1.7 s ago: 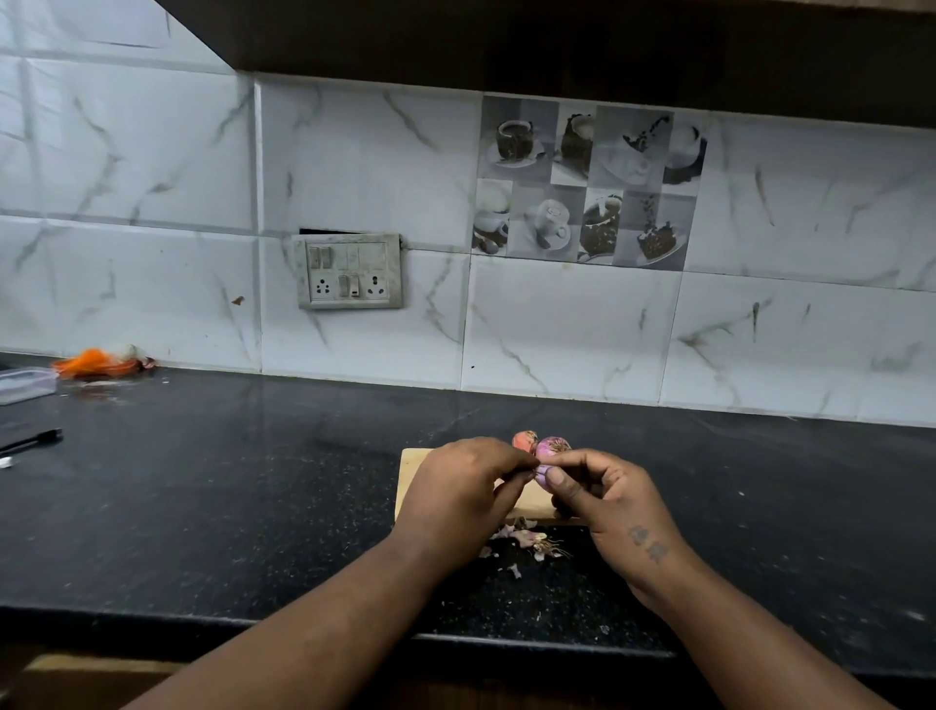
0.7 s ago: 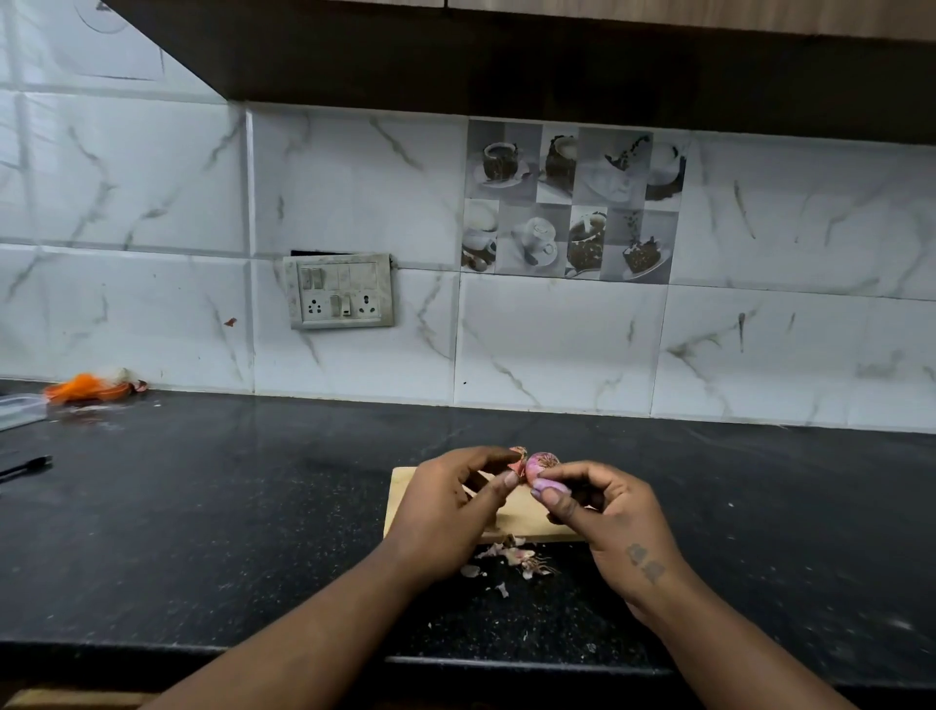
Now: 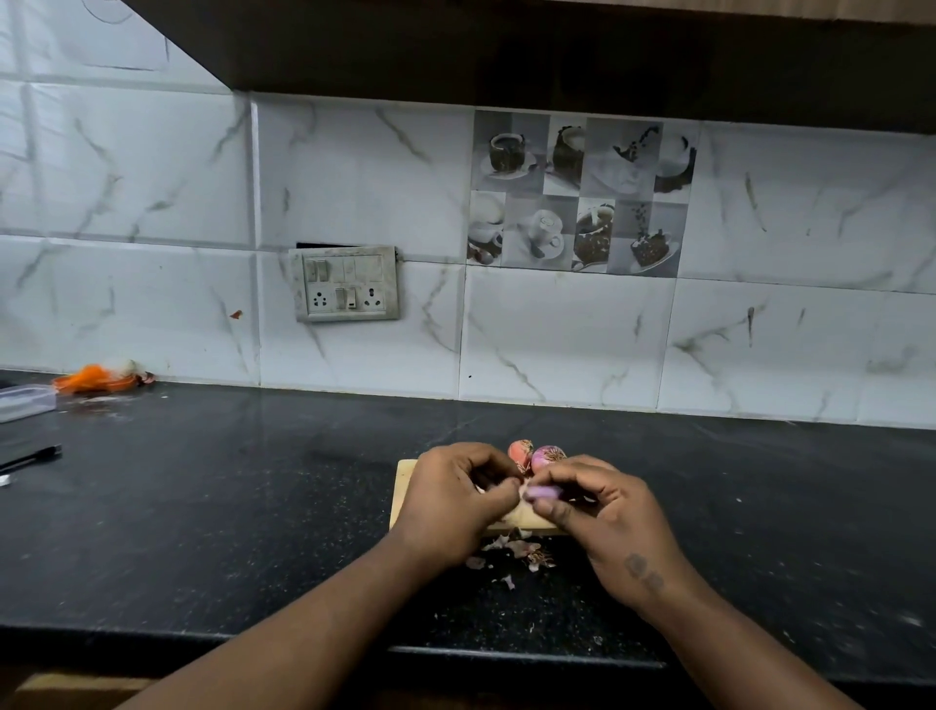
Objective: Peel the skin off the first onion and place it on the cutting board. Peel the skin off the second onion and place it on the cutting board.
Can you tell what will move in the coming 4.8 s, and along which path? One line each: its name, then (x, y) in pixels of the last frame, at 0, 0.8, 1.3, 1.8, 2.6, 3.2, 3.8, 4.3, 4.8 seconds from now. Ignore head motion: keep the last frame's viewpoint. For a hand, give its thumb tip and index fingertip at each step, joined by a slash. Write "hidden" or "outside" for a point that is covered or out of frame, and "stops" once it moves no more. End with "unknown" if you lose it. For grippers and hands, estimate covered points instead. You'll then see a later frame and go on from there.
small slender purple onion: (543, 493) (417, 467) (427, 469) stops
medium purple onion: hidden (483, 501) (478, 497) (547, 467) (557, 504) (561, 509) (564, 504) (546, 497) (587, 486)
left hand: (510, 484)/(516, 487) (358, 413)/(384, 444) (376, 438)/(392, 430) (493, 498)/(490, 508) (551, 490)/(560, 476) (551, 493)/(554, 498) (552, 502)/(553, 498) (562, 512)/(556, 490) (553, 497)/(562, 497)
right hand: (530, 512)/(527, 496) (411, 469)/(420, 462) (458, 497)/(471, 482) (548, 468)/(546, 456) (561, 514)/(566, 474) (551, 526)/(558, 502) (553, 522)/(573, 496) (563, 507)/(569, 462) (594, 493)/(590, 462)

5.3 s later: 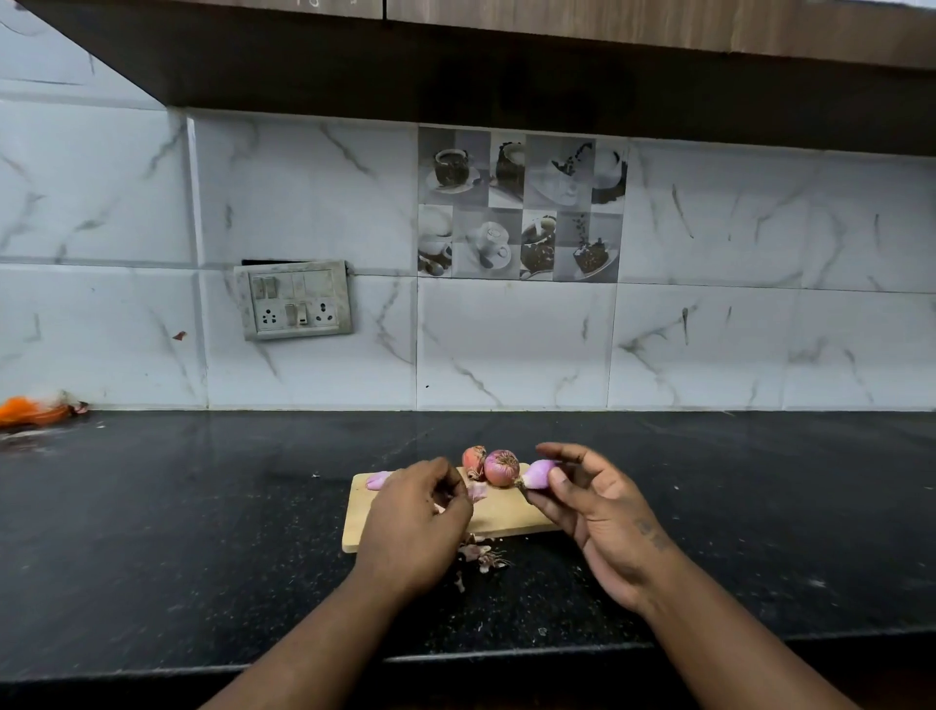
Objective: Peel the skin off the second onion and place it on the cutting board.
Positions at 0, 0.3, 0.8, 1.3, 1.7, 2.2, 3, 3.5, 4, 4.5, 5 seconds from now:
medium purple onion: (540, 474) (521, 497) (516, 503) (521, 494) (517, 501) (515, 497) (525, 486) (517, 491) (510, 502) (512, 503) (519, 496)
left hand: (467, 494)/(462, 504) (516, 508)/(512, 483) (493, 509)/(502, 510) (503, 494)/(497, 500) (508, 495)/(496, 523) (497, 494)/(495, 528) (489, 507)/(496, 517) (491, 489)/(499, 445) (485, 492)/(496, 487) (483, 501)/(498, 499) (486, 488)/(497, 485)
right hand: (547, 477)/(540, 452) (526, 501)/(519, 481) (508, 512)/(511, 489) (524, 499)/(516, 479) (514, 509)/(503, 476) (507, 508)/(499, 488) (512, 513)/(532, 469) (507, 518)/(502, 471) (499, 507)/(492, 488) (506, 507)/(493, 489) (512, 507)/(504, 480)

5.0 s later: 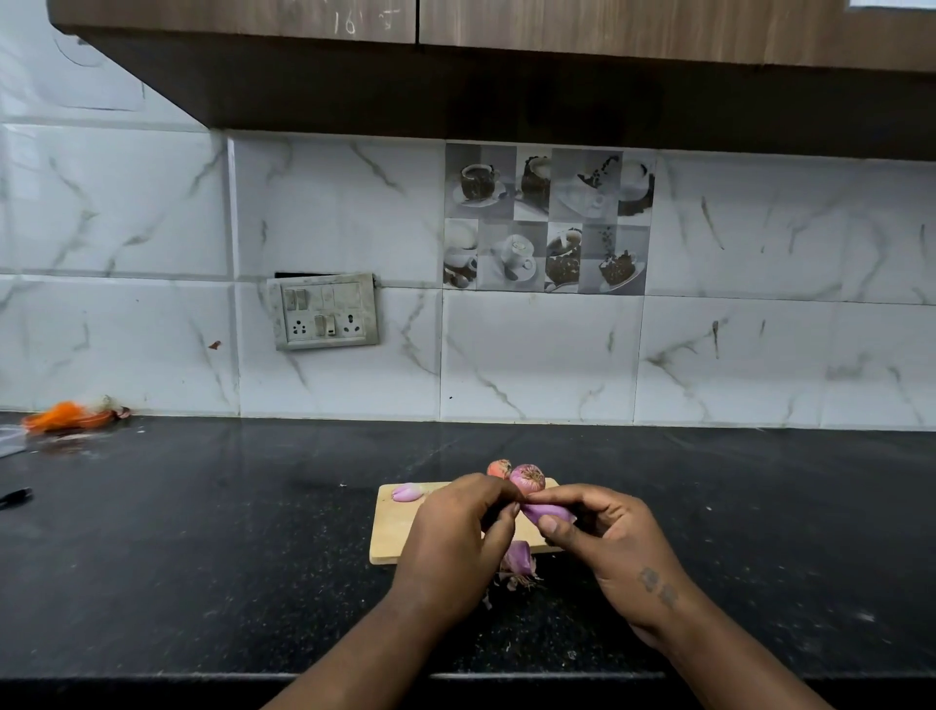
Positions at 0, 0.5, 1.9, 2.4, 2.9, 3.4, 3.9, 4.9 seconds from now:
medium purple onion: (547, 514) (544, 521) (548, 500) (550, 505) (540, 510) (541, 511) (560, 489) (416, 501)
left hand: (513, 505)/(524, 502) (515, 511)/(528, 507) (515, 497)/(528, 499) (518, 500)/(528, 491) (513, 502)/(523, 499) (511, 509)/(520, 513) (510, 506)/(508, 522) (388, 483)/(402, 468)
right hand: (540, 525)/(532, 497) (525, 546)/(536, 486) (541, 506)/(540, 492) (535, 521)/(538, 494) (528, 516)/(528, 495) (530, 523)/(524, 504) (549, 501)/(549, 480) (408, 503)/(405, 488)

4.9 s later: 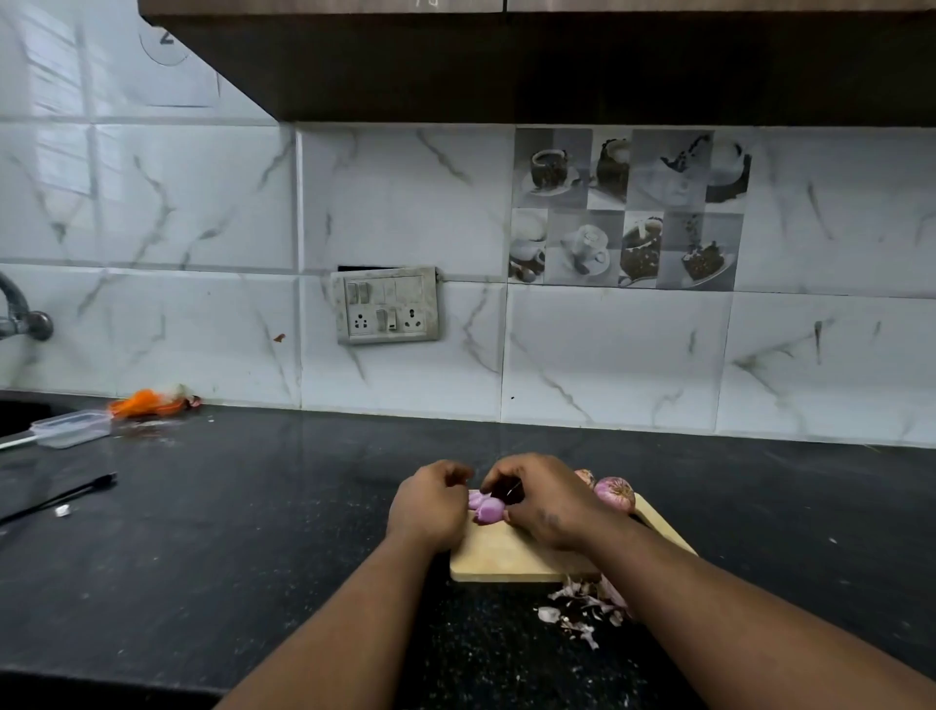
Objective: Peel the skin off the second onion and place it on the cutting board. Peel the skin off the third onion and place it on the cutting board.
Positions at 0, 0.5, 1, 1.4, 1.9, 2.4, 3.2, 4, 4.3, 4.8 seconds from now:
large round red onion: (613, 496) (613, 496) (613, 496) (613, 496) (613, 498) (624, 508) (649, 517) (656, 526) (651, 527) (662, 535)
left hand: (462, 490)/(475, 474) (467, 499)/(477, 491) (460, 498)/(477, 491) (449, 501)/(478, 491) (452, 482)/(456, 461) (552, 487)/(559, 466) (665, 553)/(648, 503) (635, 526)/(642, 518) (612, 505)/(624, 510) (585, 499)/(595, 507)
right hand: (486, 515)/(483, 498) (471, 494)/(497, 498) (492, 518)/(488, 481) (489, 523)/(494, 481) (611, 500)/(628, 489) (626, 550)/(627, 491) (663, 544)/(658, 503) (659, 545)/(652, 503) (646, 567)/(650, 480) (669, 586)/(661, 503)

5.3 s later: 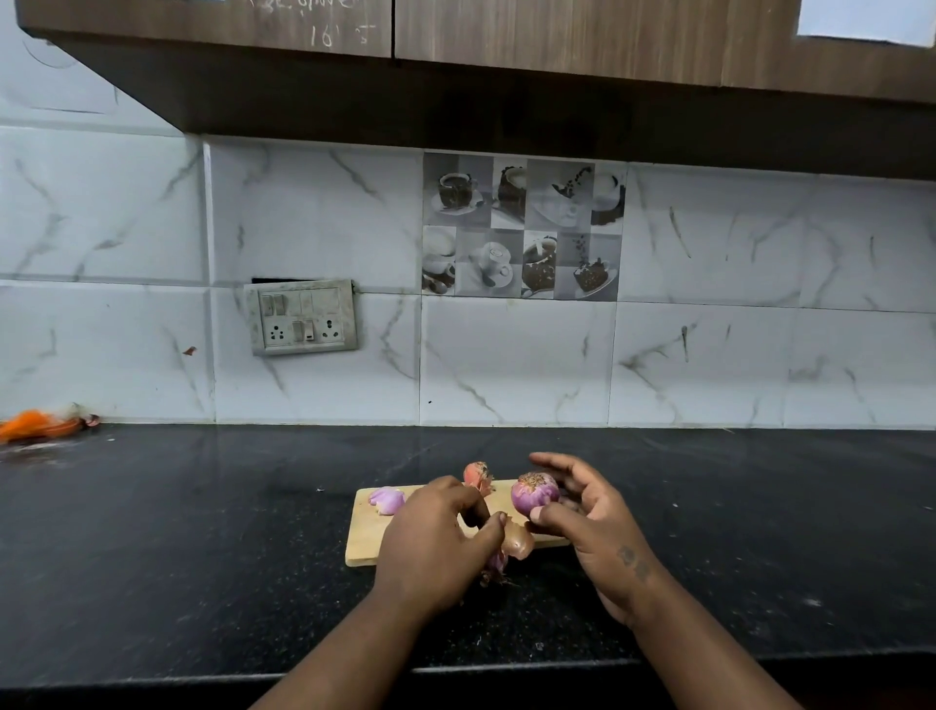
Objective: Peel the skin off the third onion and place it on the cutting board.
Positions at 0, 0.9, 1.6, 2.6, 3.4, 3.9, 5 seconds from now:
large round red onion: (534, 493) (526, 498) (520, 512) (519, 501) (523, 494) (521, 498) (526, 492)
left hand: (507, 515)/(485, 533) (475, 503)/(493, 499) (504, 508)/(513, 499) (493, 502)/(500, 505) (499, 500)/(505, 496) (493, 495)/(497, 503) (501, 498)/(514, 471)
right hand: (533, 518)/(529, 465) (529, 506)/(520, 476) (507, 552)/(512, 494) (505, 524)/(506, 472) (512, 523)/(513, 469) (512, 525)/(521, 481) (516, 516)/(515, 469)

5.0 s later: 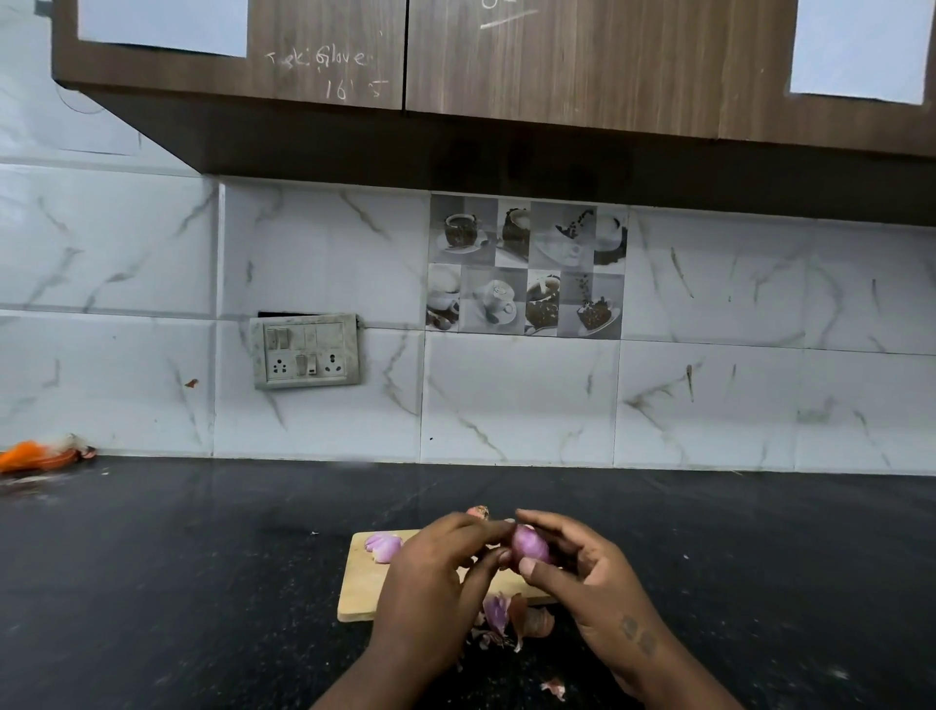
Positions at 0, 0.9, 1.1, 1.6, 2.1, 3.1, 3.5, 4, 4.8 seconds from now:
large round red onion: (529, 546) (530, 556) (528, 563) (529, 565) (528, 568) (525, 548) (528, 546) (526, 555) (526, 544)
left hand: (503, 552)/(516, 522) (512, 557)/(522, 540) (505, 552)/(516, 547) (504, 544)/(514, 552) (503, 550)/(516, 555) (502, 554)/(504, 558) (503, 557)/(511, 548) (501, 561)/(498, 568) (503, 554)/(514, 548)
right hand: (519, 571)/(518, 520) (529, 538)/(507, 544) (528, 537)/(512, 563) (536, 526)/(521, 578) (534, 525)/(528, 585) (515, 579)/(521, 521) (514, 579)/(527, 523) (515, 589)/(520, 529) (518, 586)/(529, 532)

